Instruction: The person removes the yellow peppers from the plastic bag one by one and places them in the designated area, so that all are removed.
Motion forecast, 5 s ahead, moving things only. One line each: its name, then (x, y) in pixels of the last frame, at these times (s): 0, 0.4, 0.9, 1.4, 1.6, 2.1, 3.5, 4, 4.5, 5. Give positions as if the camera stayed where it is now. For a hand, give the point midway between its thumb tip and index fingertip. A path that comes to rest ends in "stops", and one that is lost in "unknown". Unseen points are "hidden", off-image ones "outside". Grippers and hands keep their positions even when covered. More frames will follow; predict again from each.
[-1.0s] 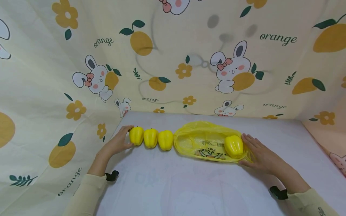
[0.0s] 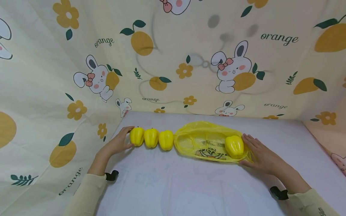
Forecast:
left hand: (137, 136) (137, 136) (139, 133) (148, 131) (153, 130) (162, 131) (192, 138) (202, 141) (213, 143) (219, 144)

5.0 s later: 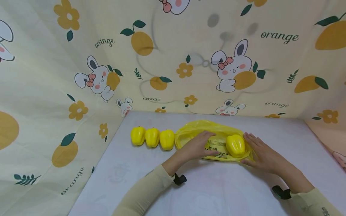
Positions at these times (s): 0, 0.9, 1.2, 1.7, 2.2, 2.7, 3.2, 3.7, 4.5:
yellow bell pepper: (235, 145) (235, 145) (235, 145) (235, 145) (235, 145) (236, 145) (234, 145) (230, 144) (219, 141)
left hand: (220, 144) (228, 144) (231, 144) (234, 144) (236, 144) (236, 145) (234, 145) (231, 145) (220, 142)

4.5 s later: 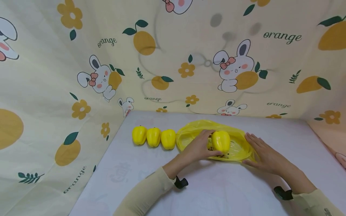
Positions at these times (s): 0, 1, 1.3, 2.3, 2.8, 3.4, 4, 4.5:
yellow bell pepper: (221, 141) (205, 138) (200, 137) (180, 132) (170, 129) (157, 127) (146, 126) (137, 126)
left hand: (222, 142) (205, 138) (200, 137) (181, 133) (171, 131) (158, 129) (146, 127) (137, 126)

